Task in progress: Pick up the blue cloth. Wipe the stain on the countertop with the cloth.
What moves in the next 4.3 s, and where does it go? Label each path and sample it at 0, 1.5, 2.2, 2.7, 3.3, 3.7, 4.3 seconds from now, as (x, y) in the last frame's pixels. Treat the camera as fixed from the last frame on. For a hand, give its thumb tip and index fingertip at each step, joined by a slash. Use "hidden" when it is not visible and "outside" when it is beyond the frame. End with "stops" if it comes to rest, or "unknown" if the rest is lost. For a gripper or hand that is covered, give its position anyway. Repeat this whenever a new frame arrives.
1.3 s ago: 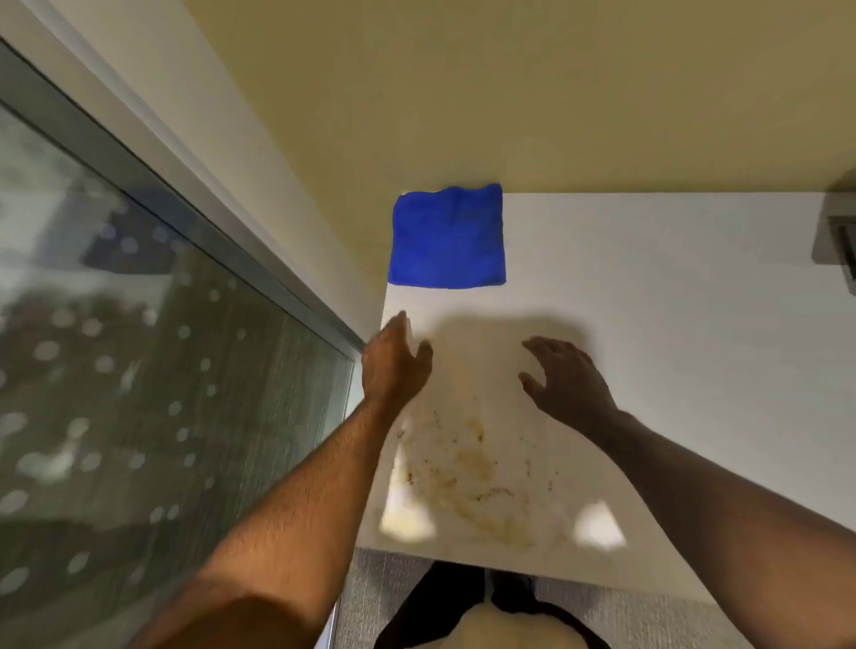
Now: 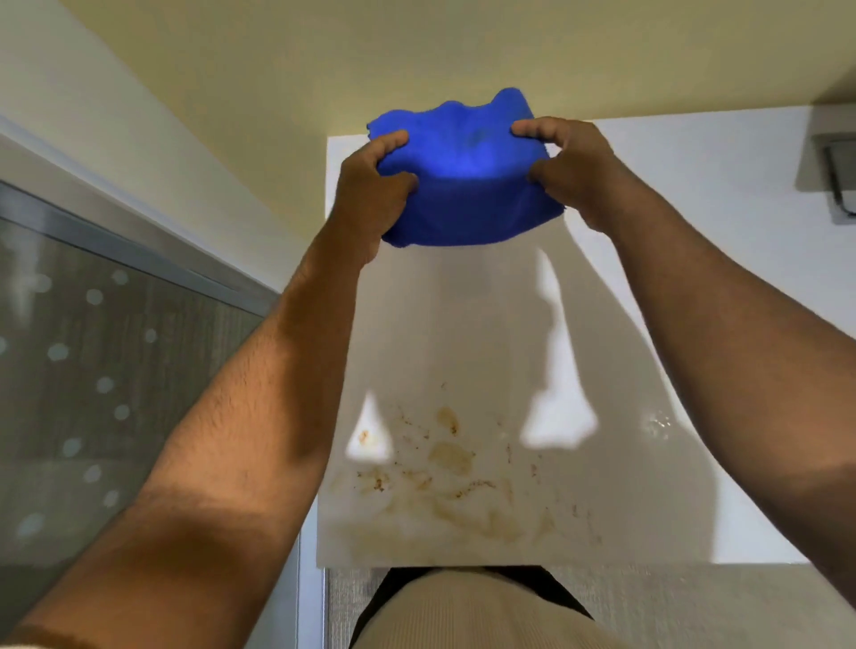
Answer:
blue cloth: (463, 174) (614, 367) (645, 508) (610, 439) (520, 431) (584, 414) (489, 398)
left hand: (411, 192)/(410, 146) (371, 315)/(341, 277) (376, 320)/(339, 277) (380, 322)/(342, 276) (378, 321)/(343, 278) (377, 321)/(350, 277) (370, 322)/(345, 279)
right hand: (546, 177)/(520, 132) (570, 341)/(595, 304) (614, 460)/(642, 425) (581, 397)/(614, 366) (483, 409)/(500, 370) (560, 377)/(584, 340) (457, 377)/(471, 338)

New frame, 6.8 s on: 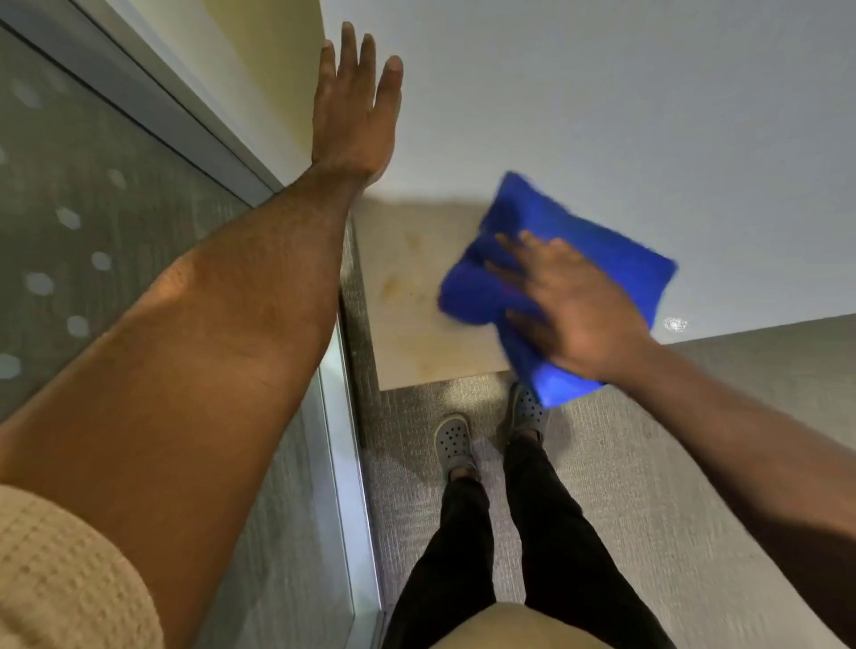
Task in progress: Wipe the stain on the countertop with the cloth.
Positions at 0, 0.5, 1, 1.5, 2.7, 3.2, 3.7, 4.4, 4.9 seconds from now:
blue cloth: hidden (437, 275) hidden hidden (722, 241) (786, 275) (628, 300) (415, 331) (666, 286)
left hand: (387, 67)/(365, 54) (379, 93)/(367, 71) unknown

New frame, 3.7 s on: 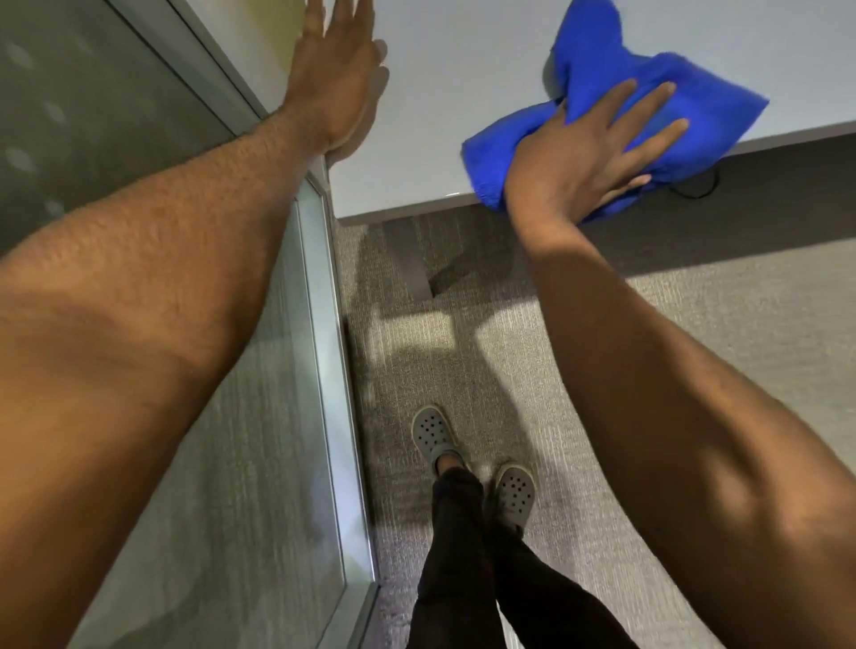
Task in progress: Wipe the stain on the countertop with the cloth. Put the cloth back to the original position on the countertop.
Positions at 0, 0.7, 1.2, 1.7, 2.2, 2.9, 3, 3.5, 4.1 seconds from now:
blue cloth: (615, 118) (377, 159) (657, 88) (589, 20) outside outside outside outside outside
left hand: (375, 61)/(373, 58) outside (382, 37)/(359, 13) (392, 33)/(359, 7) outside outside outside outside outside
right hand: (569, 111)/(633, 88) (325, 189)/(344, 128) (589, 75)/(642, 29) (492, 5)/outside outside outside outside outside outside

